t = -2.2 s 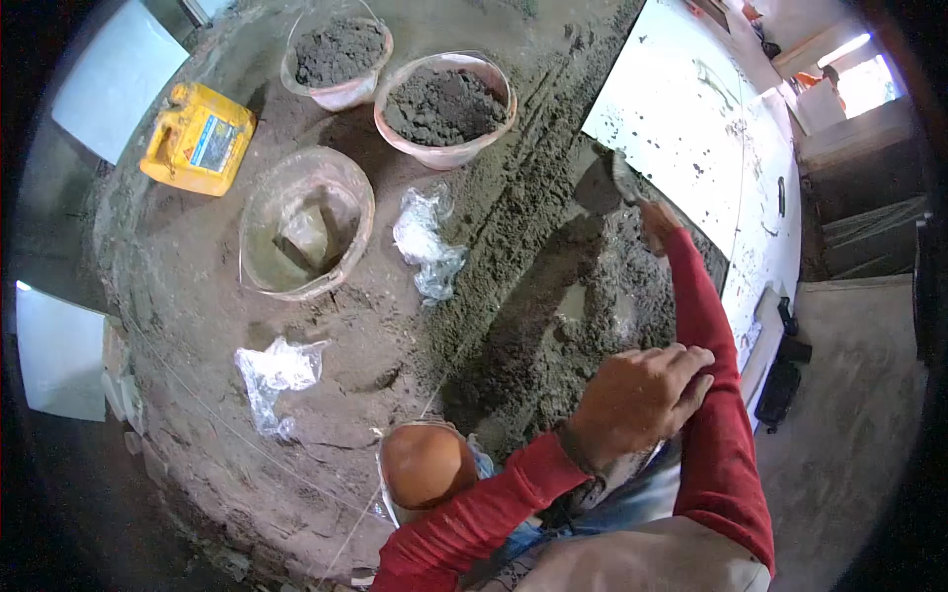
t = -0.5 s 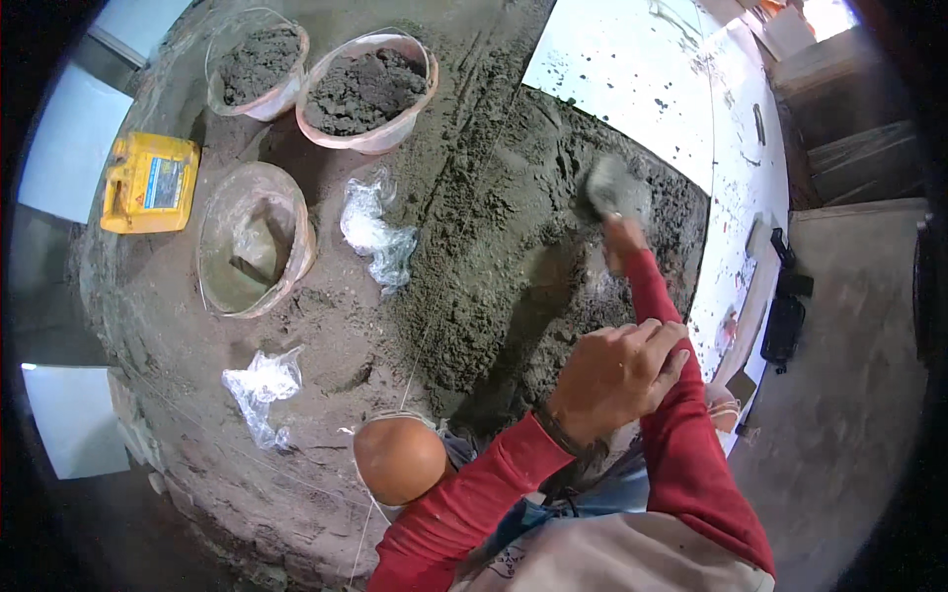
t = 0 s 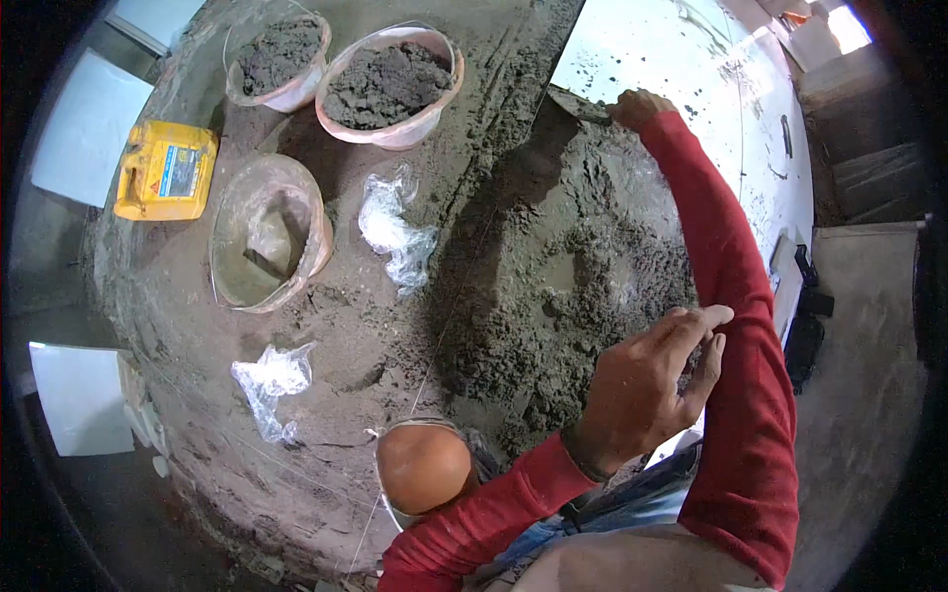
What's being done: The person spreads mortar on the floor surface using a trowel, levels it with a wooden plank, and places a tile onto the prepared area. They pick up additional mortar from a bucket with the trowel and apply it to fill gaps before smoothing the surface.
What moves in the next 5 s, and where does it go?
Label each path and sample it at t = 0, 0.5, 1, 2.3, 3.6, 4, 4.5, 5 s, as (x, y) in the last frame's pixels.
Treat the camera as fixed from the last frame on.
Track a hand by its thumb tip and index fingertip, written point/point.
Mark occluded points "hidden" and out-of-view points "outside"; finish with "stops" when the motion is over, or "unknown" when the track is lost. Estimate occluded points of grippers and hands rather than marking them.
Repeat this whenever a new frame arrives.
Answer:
metal trowel with wooden handle: (582, 107) (682, 165) (576, 126) (627, 169) (664, 189) (661, 208) (711, 237) (714, 251)
left hand: (722, 349)/(726, 316) (731, 354)/(735, 318) (719, 355)/(721, 333) (719, 377)/(721, 356) (714, 387)/(719, 371) (710, 383)/(715, 367) (714, 388)/(719, 372) (716, 396)/(721, 381)
right hand: (609, 105)/(628, 109) (691, 165)/(706, 167) (580, 138)/(569, 146) (632, 180)/(619, 189) (682, 209)/(671, 215) (663, 242)/(668, 240) (706, 261)/(704, 261) (708, 271)/(709, 278)

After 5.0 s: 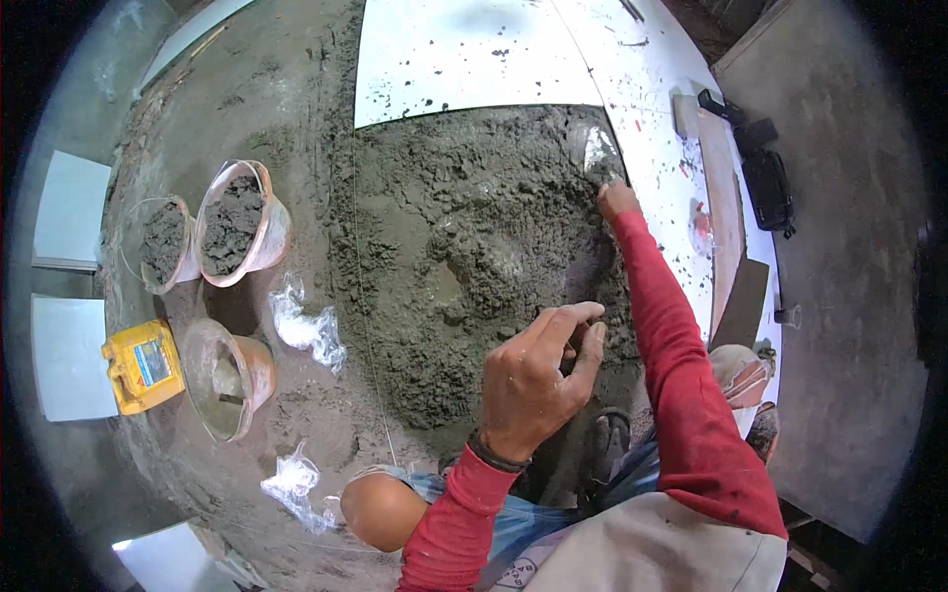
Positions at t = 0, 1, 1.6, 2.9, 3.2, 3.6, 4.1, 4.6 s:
metal trowel with wooden handle: (601, 161) (590, 140) (586, 136) (593, 145) (564, 147) (450, 175) (494, 208) (389, 190)
left hand: (596, 329)/(595, 308) (585, 340)/(585, 321) (593, 328)/(591, 311) (600, 333)/(598, 315) (587, 343)/(586, 325) (581, 328)/(580, 311) (549, 325)/(544, 310) (495, 323)/(478, 288)
right hand: (607, 183)/(616, 188) (574, 157)/(579, 172) (591, 158)/(597, 161) (582, 177)/(588, 183) (557, 160)/(560, 177) (468, 195)/(474, 203) (503, 228)/(510, 234) (434, 195)/(440, 195)

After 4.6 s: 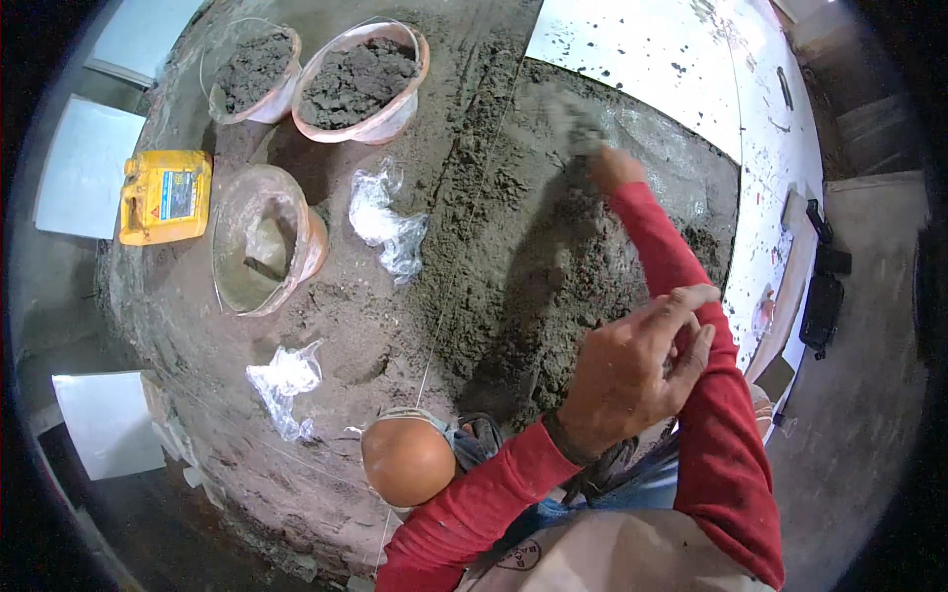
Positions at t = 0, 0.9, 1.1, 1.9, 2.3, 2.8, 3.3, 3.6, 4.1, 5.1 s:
metal trowel with wooden handle: (575, 127) (593, 102) (581, 160) (585, 279) (603, 222) (522, 338) (713, 242) (621, 279) (699, 255) (677, 397)
left hand: (723, 340)/(727, 302) (740, 346)/(745, 294) (745, 346)/(747, 299) (771, 470)/(780, 440) (778, 473)/(782, 448) (774, 468)/(774, 443) (773, 472)/(775, 447) (771, 480)/(773, 454) (776, 503)/(780, 476) (692, 583)/(710, 563)
right hand: (617, 159)/(619, 161) (604, 139)/(606, 136) (611, 199)/(612, 194) (612, 316)/(615, 305) (622, 255)/(626, 246) (577, 357)/(576, 337) (707, 285)/(715, 285) (616, 331)/(635, 318) (692, 314)/(707, 294) (645, 422)/(648, 424)

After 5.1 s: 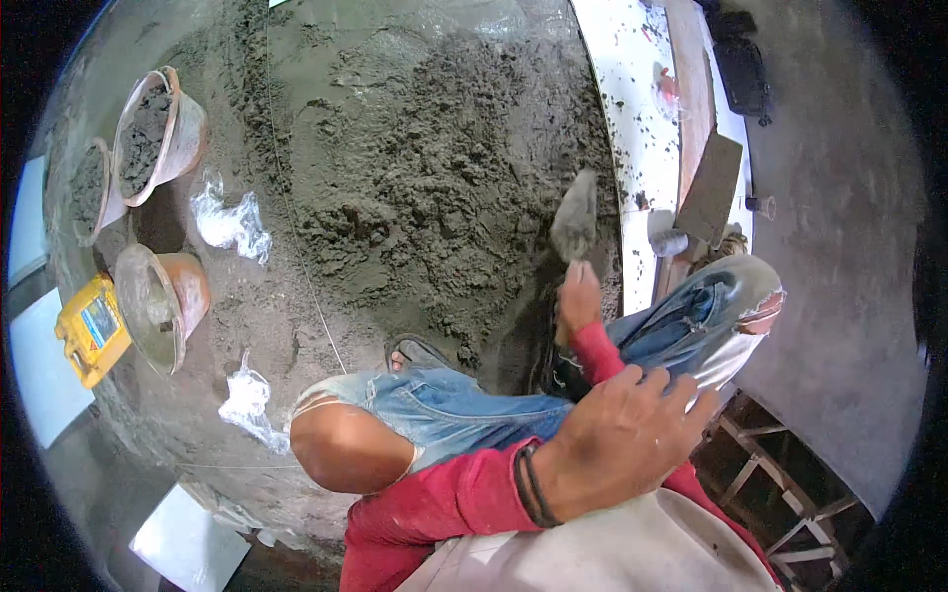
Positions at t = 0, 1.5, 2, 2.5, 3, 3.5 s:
metal trowel with wooden handle: (575, 225) (555, 166) (470, 127) (537, 125) (506, 39) (569, 129)
left hand: (680, 437)/(690, 402) (629, 389)/(636, 328) (643, 386)/(656, 321) (620, 361)/(632, 293) (592, 317)/(607, 269) (603, 348)/(622, 299)
right hand: (555, 268)/(563, 267) (553, 196)/(562, 204) (493, 167)/(499, 167) (538, 157)/(546, 161) (501, 30)/(503, 42) (543, 128)/(537, 142)

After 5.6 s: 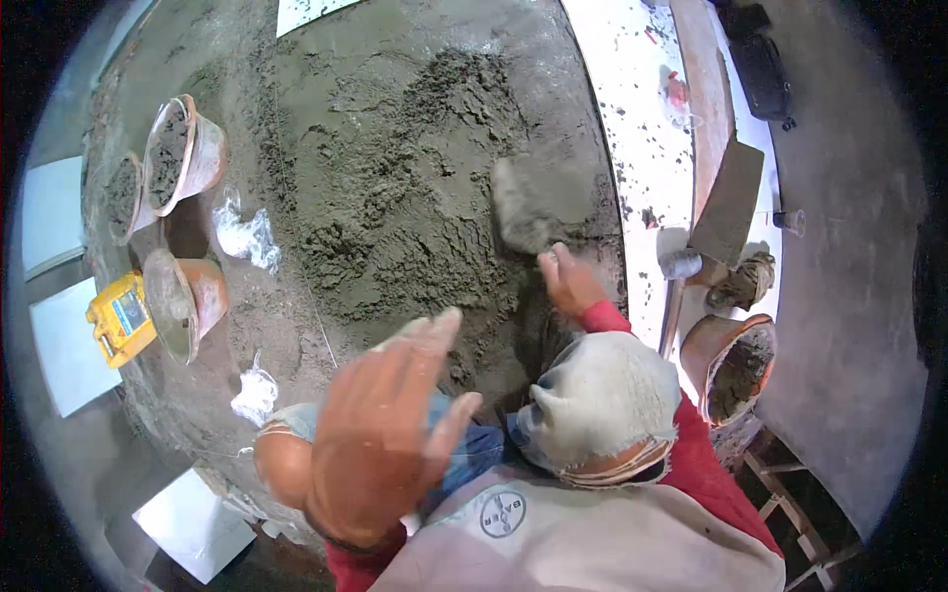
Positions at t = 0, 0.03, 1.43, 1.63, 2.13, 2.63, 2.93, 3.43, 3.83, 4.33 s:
metal trowel with wooden handle: (524, 213) (507, 230) (462, 150) (500, 86) (478, 108) (445, 77) (352, 159) (357, 56) (327, 134) (333, 82)
left hand: (464, 400)/(449, 314) (456, 403)/(440, 317) (471, 480)/(451, 410) (469, 480)/(444, 408) (470, 477)/(454, 402) (437, 453)/(432, 383) (438, 459)/(417, 386) (412, 457)/(397, 390) (432, 457)/(428, 390) (421, 454)/(419, 387)
right hand: (558, 256)/(567, 253) (549, 268)/(558, 262) (510, 187)/(510, 169) (527, 121)/(538, 112) (517, 144)/(522, 131) (461, 104)/(476, 104) (395, 154)/(403, 141) (379, 83)/(398, 79) (360, 152)/(374, 140) (349, 98)/(361, 102)

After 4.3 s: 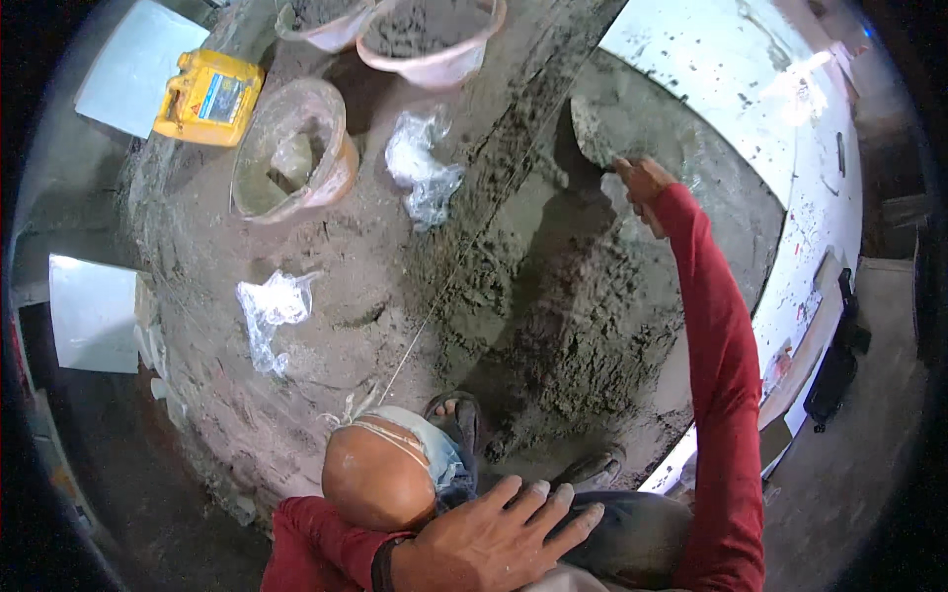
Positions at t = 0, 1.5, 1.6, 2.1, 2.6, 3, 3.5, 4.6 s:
metal trowel with wooden handle: (597, 138) (530, 275) (574, 257) (607, 195) (695, 192) (653, 150) (722, 200) (648, 428)
left hand: (553, 550)/(595, 502) (555, 550)/(592, 503) (555, 551)/(593, 503) (552, 551)/(595, 498) (549, 541)/(589, 491) (528, 533)/(581, 490) (520, 537)/(571, 482) (522, 557)/(578, 507)
right hand: (600, 166)/(597, 174) (564, 316)/(574, 307) (588, 303)/(598, 298) (631, 236)/(638, 235) (658, 202)/(659, 208) (656, 175)/(657, 178) (726, 231)/(727, 231) (631, 454)/(632, 456)

